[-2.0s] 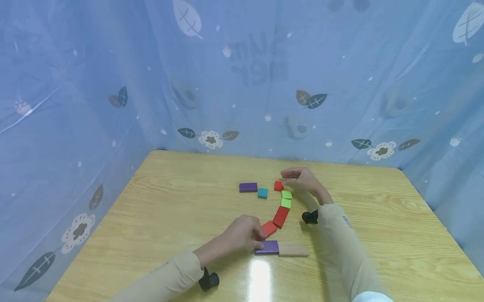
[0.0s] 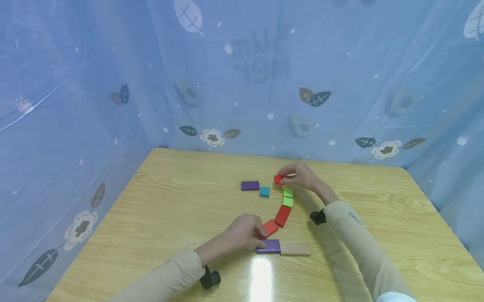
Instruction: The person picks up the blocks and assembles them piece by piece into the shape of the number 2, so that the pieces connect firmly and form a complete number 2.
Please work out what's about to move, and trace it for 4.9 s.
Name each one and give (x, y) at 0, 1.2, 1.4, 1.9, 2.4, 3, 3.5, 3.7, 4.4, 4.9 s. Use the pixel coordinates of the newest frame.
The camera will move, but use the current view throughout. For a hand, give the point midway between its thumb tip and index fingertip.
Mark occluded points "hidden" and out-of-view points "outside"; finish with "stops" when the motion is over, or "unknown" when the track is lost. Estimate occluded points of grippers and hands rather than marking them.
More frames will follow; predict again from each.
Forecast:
small teal square block: (265, 191) (265, 191) (265, 191) (265, 191) (265, 191) (265, 191) (265, 191) (265, 191) (262, 185) (243, 183)
left hand: (267, 245) (267, 244) (267, 244) (267, 244) (267, 243) (268, 241) (272, 194) (270, 192) (266, 185) (246, 182)
right hand: (281, 179) (286, 181) (287, 182) (290, 178) (305, 227) (302, 252) stops

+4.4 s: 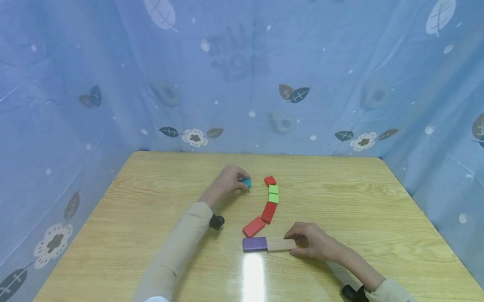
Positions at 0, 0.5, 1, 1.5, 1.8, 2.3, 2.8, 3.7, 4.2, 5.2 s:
small teal square block: (247, 183) (228, 182) (218, 187) stops
purple rectangular block: (236, 184) (236, 184) (236, 184) (236, 184) (237, 184) (243, 179) (252, 178) (258, 181) stops
left hand: (251, 183) (231, 182) (220, 188) (232, 182) (237, 186) (243, 181) (252, 180) (258, 184) (259, 177) (222, 189)

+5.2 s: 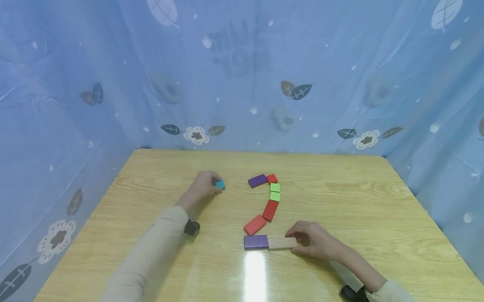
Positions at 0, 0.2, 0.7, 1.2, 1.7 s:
small teal square block: (220, 185) (224, 183) (231, 182) (239, 188) (245, 188)
left hand: (223, 186) (227, 185) (233, 184) (243, 193) (247, 193)

